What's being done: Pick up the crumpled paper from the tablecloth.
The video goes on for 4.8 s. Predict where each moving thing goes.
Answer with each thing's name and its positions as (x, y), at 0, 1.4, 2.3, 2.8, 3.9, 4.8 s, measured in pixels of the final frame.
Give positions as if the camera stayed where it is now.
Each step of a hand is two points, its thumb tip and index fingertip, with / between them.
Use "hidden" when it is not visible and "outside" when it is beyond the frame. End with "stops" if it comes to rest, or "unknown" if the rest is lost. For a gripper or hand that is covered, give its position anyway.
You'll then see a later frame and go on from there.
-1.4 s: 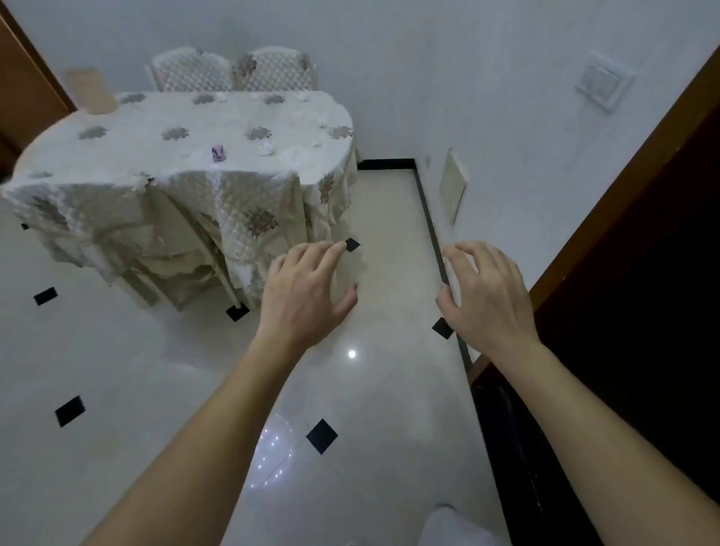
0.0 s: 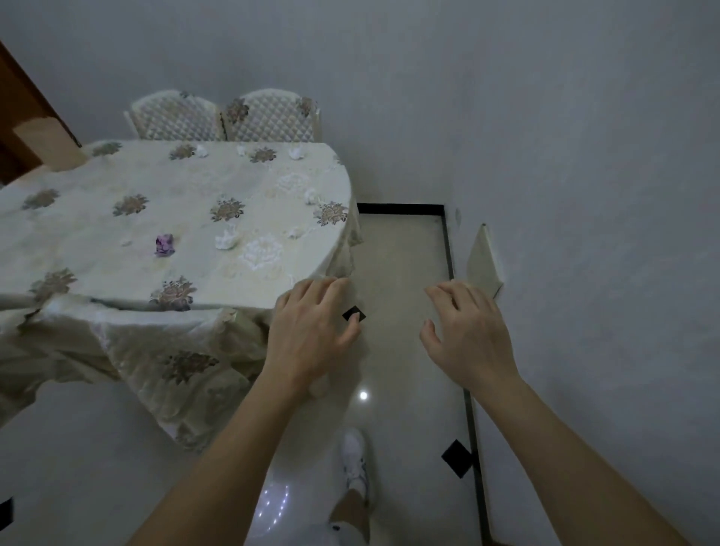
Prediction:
small crumpled white paper: (295, 233) hidden (296, 243) (295, 241) (249, 179) (300, 343)
crumpled white paper ball: (312, 197) (312, 197) (307, 199) (307, 201) (274, 142) (262, 280)
left hand: (354, 317)/(342, 286) (300, 180)/(289, 183) (300, 233)/(292, 234) (294, 227)/(293, 230) (254, 161)/(259, 162) (304, 329)/(308, 322)
right hand: (434, 324)/(434, 295) (336, 163)/(330, 157) (309, 201)/(305, 194) (307, 198)/(308, 197) (274, 142)/(271, 143) (269, 280)/(266, 284)

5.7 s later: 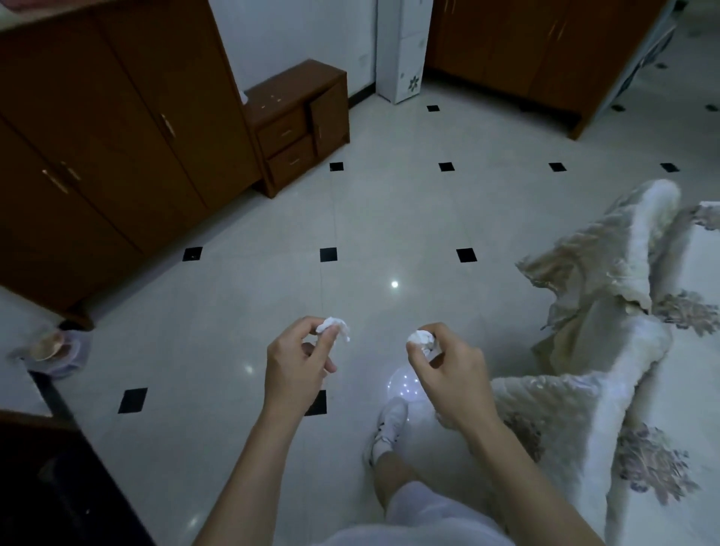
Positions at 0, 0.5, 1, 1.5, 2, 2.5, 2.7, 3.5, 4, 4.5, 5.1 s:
small crumpled white paper: (334, 326) (425, 183) (470, 141) (507, 83) (563, 70) (662, 50) (690, 55) outside outside outside outside
crumpled white paper ball: (421, 340) (483, 208) (517, 170) (541, 101) (588, 102) (686, 81) (713, 88) outside outside outside outside
left hand: (332, 328)/(337, 339) (426, 176)/(432, 180) (472, 132)/(476, 134) (510, 72)/(510, 74) (567, 58)/(566, 60) (667, 38)/(667, 40) (696, 42)/(695, 45) outside outside outside outside
right hand: (415, 344)/(419, 350) (482, 198)/(484, 203) (516, 156)/(517, 160) (542, 84)/(543, 89) (590, 85)/(590, 88) (689, 64)/(693, 62) (716, 69)/(717, 70) outside outside outside outside

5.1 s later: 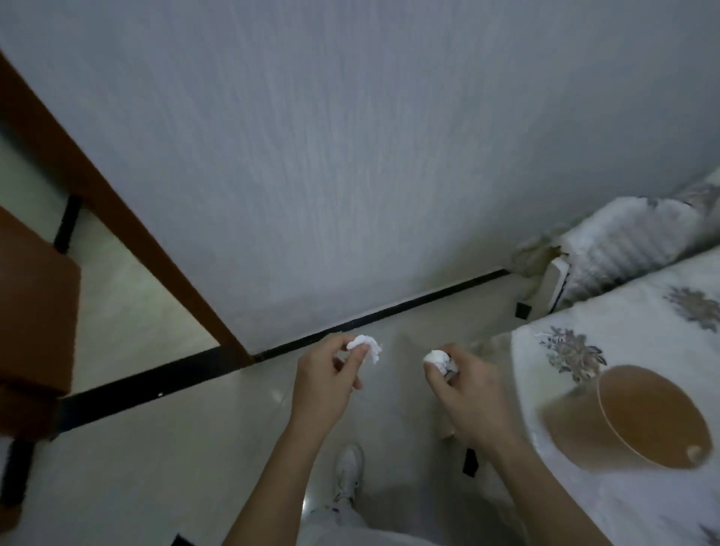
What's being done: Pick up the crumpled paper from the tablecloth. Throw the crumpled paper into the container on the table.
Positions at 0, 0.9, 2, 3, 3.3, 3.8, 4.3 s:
small crumpled white paper: (364, 346) (640, 365) (629, 400) hidden hidden hidden hidden
crumpled white paper ball: (439, 361) (698, 455) (645, 423) hidden hidden hidden hidden
left hand: (361, 348)/(368, 350) (638, 367)/(635, 362) (688, 390)/(695, 358) (451, 271)/(438, 245) (452, 243)/(443, 221) (467, 153)/(465, 141) (514, 134)/(516, 130)
right hand: (430, 362)/(437, 368) (700, 442)/(709, 448) (712, 435)/outside (505, 289)/(519, 271) (498, 263)/(510, 246) (505, 184)/(519, 176) (538, 163)/(550, 161)

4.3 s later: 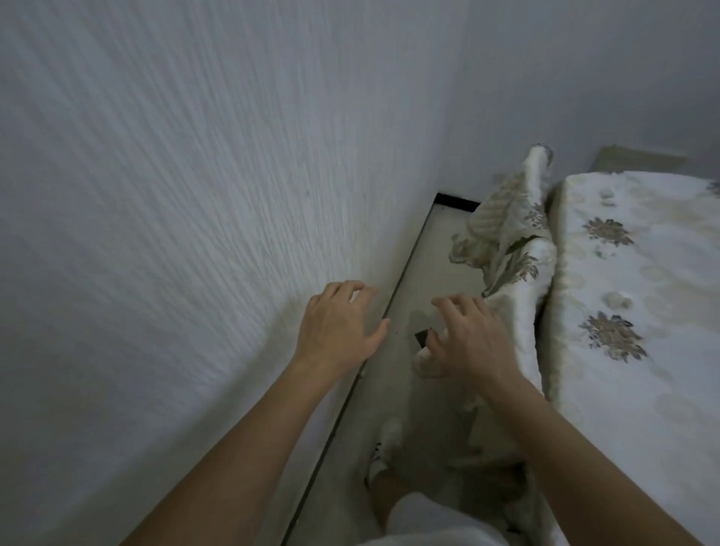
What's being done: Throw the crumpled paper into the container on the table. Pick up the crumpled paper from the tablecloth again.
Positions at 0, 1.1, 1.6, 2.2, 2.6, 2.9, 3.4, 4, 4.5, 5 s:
small crumpled white paper: (604, 252) (604, 252) (604, 252) (604, 252) (604, 252) (609, 256) (620, 252) (714, 189) outside (695, 278)
crumpled white paper wad: (616, 301) (616, 301) (616, 301) (616, 301) (616, 301) (619, 301) (638, 291) outside outside (621, 295)
left hand: (385, 320)/(370, 293) (513, 167)/(509, 163) (598, 163)/(609, 162) (621, 229)/(630, 231) (613, 245)/(633, 242) (606, 252)/(617, 253) (625, 248)/(626, 250) outside/(719, 187) outside (687, 276)/(685, 273)
right hand: (435, 334)/(439, 310) (540, 196)/(548, 193) (603, 207)/(622, 204) (630, 291)/(645, 297) (617, 289)/(644, 304) (602, 297)/(622, 299) (637, 280)/(633, 291) outside outside (628, 293)/(607, 277)

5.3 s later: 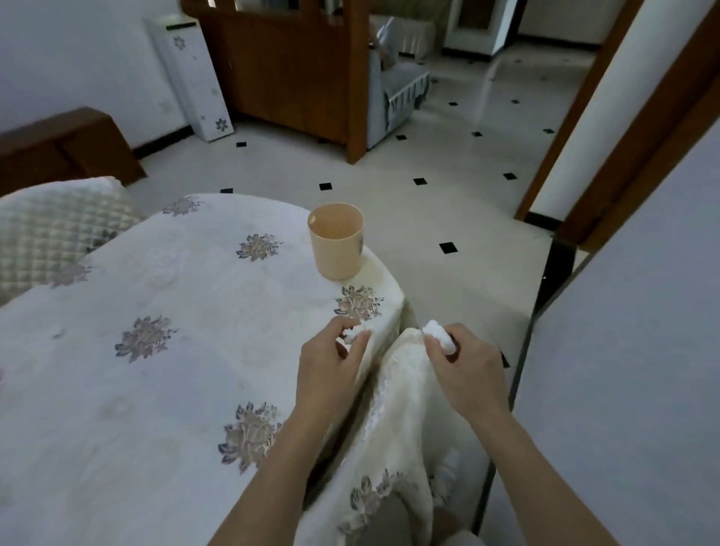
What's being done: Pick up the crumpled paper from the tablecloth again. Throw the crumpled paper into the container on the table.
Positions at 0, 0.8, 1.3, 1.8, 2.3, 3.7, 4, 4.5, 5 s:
small crumpled white paper: (352, 333) (421, 218) (425, 182) (393, 136) (333, 142) (331, 245) hidden hidden hidden
crumpled white paper wad: (439, 337) (479, 217) (479, 174) (430, 132) (358, 126) (327, 212) hidden hidden hidden
left hand: (367, 333)/(366, 334) (438, 204)/(433, 208) (444, 167)/(441, 172) (403, 122)/(407, 120) (344, 121)/(345, 126) (344, 215)/(342, 225) (347, 206)/(337, 224) (324, 171)/(309, 185) (292, 125)/(273, 129)
right hand: (430, 338)/(447, 360) (478, 210)/(496, 223) (477, 170)/(494, 174) (429, 126)/(441, 132) (358, 120)/(372, 123) (332, 199)/(321, 205) (329, 202)/(316, 206) (306, 167)/(288, 166) (295, 118)/(280, 112)

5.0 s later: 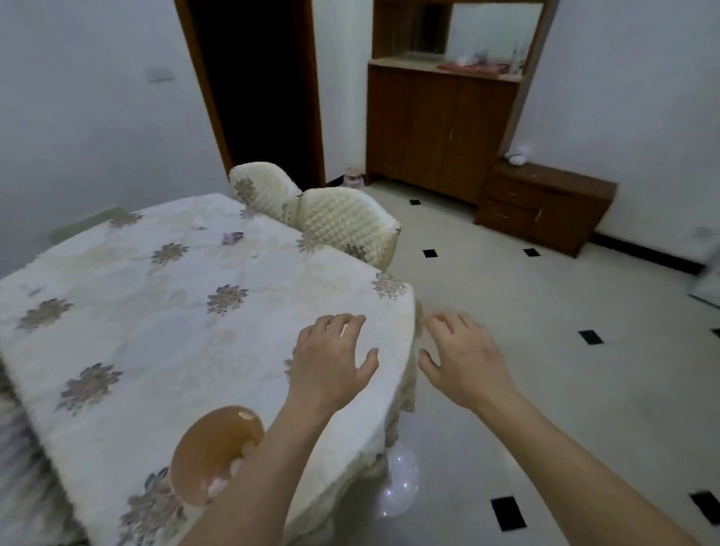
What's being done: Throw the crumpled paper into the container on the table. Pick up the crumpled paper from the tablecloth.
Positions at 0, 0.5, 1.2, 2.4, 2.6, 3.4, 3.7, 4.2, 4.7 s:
left hand: (371, 351)/(359, 326) (472, 359)/(464, 334) (551, 265)/(536, 251) (442, 166)/(432, 162) (425, 162)/(415, 159) (366, 137)/(356, 137) (334, 141)/(324, 143) (272, 146)/(262, 151) (242, 174)/(233, 183)
right hand: (426, 357)/(429, 329) (539, 384)/(548, 357) (592, 278)/(595, 264) (465, 171)/(464, 166) (446, 164)/(443, 160) (376, 138)/(370, 136) (343, 142)/(336, 140) (277, 145)/(270, 142) (239, 170)/(228, 172)

